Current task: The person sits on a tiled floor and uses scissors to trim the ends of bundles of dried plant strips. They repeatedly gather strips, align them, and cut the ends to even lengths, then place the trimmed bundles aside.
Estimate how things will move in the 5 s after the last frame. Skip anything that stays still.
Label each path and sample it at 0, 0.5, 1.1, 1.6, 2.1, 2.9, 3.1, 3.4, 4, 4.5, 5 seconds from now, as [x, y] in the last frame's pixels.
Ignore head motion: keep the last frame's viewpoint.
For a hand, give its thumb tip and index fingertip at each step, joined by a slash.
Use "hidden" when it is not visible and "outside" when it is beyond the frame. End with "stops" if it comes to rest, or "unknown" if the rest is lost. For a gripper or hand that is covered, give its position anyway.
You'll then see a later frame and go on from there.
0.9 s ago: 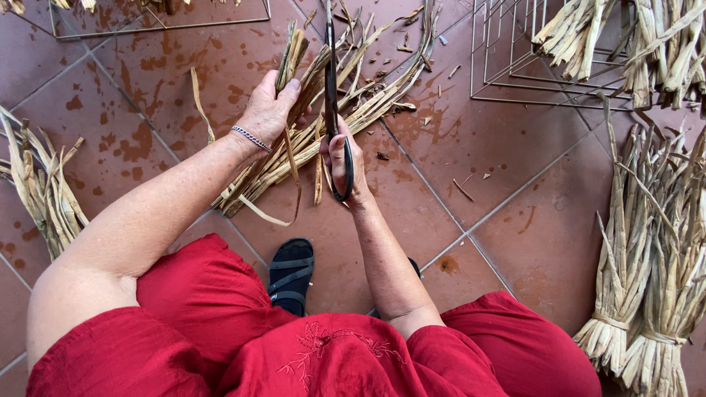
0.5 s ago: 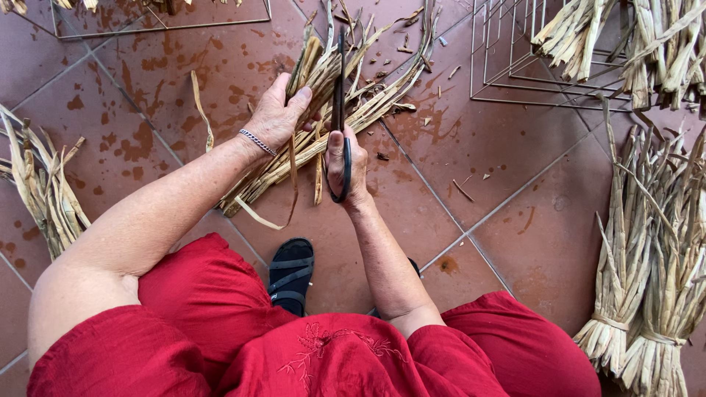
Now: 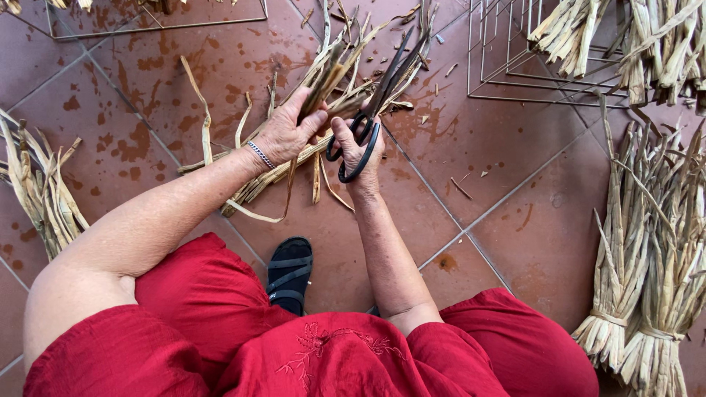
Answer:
large black scissors: [374, 106] [383, 104] [416, 116] [414, 133] [425, 121] [348, 97] [341, 95] [340, 97] [337, 105] [345, 95] [347, 95]
loose bunch of dried plant strips: [314, 99] [319, 131] [281, 128] [277, 163] [284, 143] [277, 79] [279, 88] [281, 94] [280, 97] [282, 107] [282, 112]
left hand: [325, 115]/[324, 106] [327, 149]/[332, 126] [286, 134]/[290, 123] [302, 179]/[314, 176] [311, 172]/[317, 166] [299, 57]/[300, 64] [301, 67]/[297, 79] [304, 72]/[299, 81] [301, 70]/[296, 83] [306, 80]/[304, 98] [307, 85]/[301, 100]
right hand: [337, 117]/[356, 100] [346, 113]/[369, 92] [410, 106]/[400, 114] [406, 127]/[398, 132] [415, 119]/[407, 115] [360, 121]/[341, 92] [353, 119]/[330, 94] [351, 118]/[328, 96] [337, 117]/[323, 113] [355, 115]/[336, 92] [345, 109]/[336, 104]

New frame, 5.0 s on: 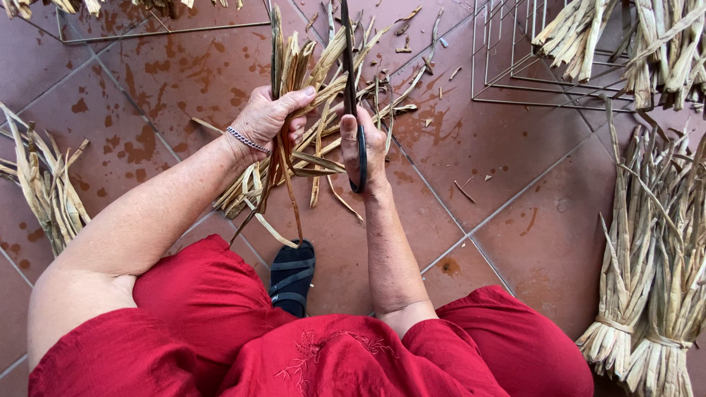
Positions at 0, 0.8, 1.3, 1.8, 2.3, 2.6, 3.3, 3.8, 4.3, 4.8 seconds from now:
large black scissors: [351, 99] [420, 144] [409, 150] [408, 159] stops
loose bunch of dried plant strips: [286, 116] [233, 69] [277, 76] [326, 92] [335, 78] [326, 70] [330, 57] [317, 77] [245, 58] [277, 133]
left hand: [311, 90]/[304, 105] [195, 2]/[222, 19] [287, 43]/[296, 49] [339, 102]/[336, 70] [351, 83]/[352, 62] [343, 40]/[345, 27] outside outside/[312, 8] unknown
right hand: [348, 114]/[340, 108] [399, 135]/[428, 131] [395, 159]/[412, 148] [435, 39]/[426, 14] [319, 13]/[316, 1] [345, 15]/outside [324, 70]/[314, 70] [306, 92]/[299, 87] [344, 96]/[344, 77] [334, 129]/[329, 115]

